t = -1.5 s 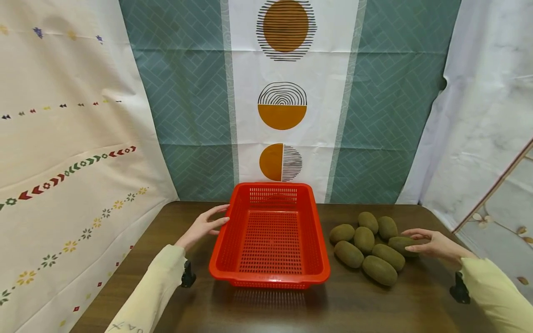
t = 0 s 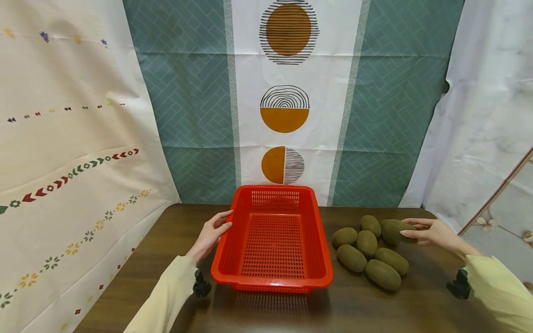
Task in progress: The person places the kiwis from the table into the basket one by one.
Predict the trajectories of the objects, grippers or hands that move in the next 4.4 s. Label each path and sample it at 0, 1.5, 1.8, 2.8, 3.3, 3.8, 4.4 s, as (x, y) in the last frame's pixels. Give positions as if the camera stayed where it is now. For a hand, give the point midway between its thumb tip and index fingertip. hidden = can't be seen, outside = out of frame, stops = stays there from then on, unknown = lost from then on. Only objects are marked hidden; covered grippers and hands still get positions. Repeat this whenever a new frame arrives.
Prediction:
brown kiwi: (400, 231) (282, 214) (269, 224) (250, 262) (248, 269) stops
right hand: (404, 227) (280, 211) (266, 221) (245, 256) (244, 262) (249, 259) (271, 228)

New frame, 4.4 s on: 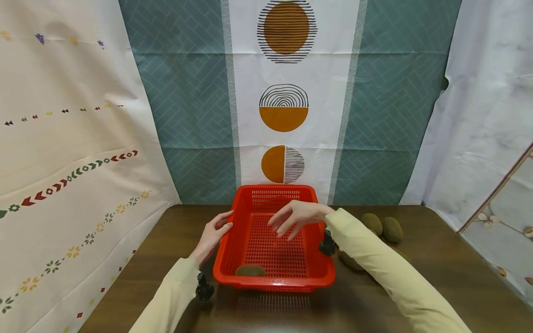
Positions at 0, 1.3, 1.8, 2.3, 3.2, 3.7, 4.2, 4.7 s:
brown kiwi: (392, 229) (392, 229) (392, 229) (392, 229) (392, 229) (393, 229) (384, 217) (358, 207)
right hand: (272, 228) (372, 210) (392, 215) (393, 221) (391, 226) (393, 225) (387, 213) (361, 203)

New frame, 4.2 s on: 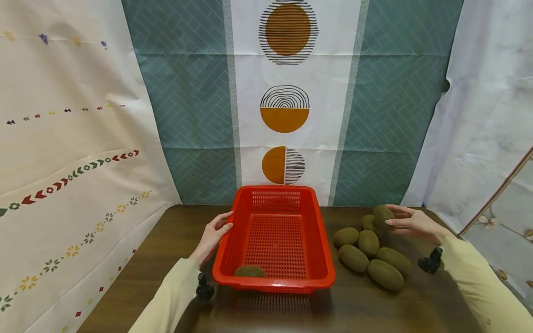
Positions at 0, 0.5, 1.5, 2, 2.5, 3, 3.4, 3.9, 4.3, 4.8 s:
brown kiwi: (384, 218) (358, 208) (284, 214) (264, 235) (258, 248) (254, 256) stops
right hand: (388, 214) (362, 205) (283, 210) (261, 231) (253, 245) (249, 252) (247, 251) (255, 227) (275, 209) (311, 197)

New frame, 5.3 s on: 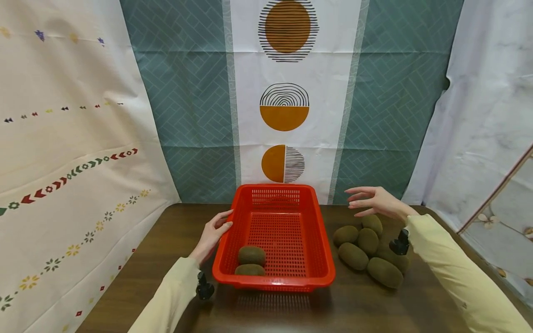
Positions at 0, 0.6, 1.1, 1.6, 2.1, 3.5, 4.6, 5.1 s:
brown kiwi: (372, 224) (372, 224) (372, 224) (372, 222) (373, 222) (352, 202) (289, 209) (272, 222)
right hand: (350, 198) (370, 210) (371, 217) (366, 218) (367, 221) (352, 198) (287, 206) (268, 220)

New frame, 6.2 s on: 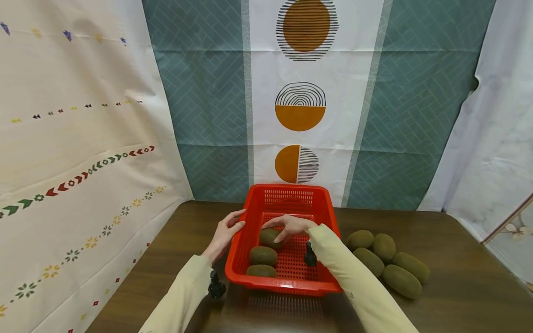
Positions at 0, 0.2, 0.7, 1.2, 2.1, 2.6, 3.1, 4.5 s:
right hand: (266, 235) (265, 237) (263, 237) (264, 226) (311, 202) (350, 209) (381, 221) (407, 260)

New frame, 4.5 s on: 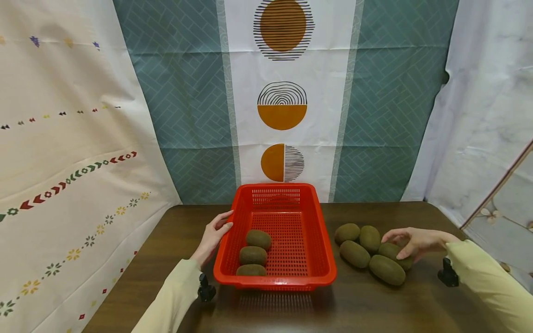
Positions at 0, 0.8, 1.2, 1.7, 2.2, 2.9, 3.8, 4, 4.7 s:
brown kiwi: (396, 255) (396, 253) (389, 239) (365, 225) (332, 219) (285, 233) (279, 262) (279, 264) (280, 268)
right hand: (390, 250) (391, 247) (385, 233) (360, 219) (326, 214) (278, 230) (271, 258) (271, 260) (273, 266)

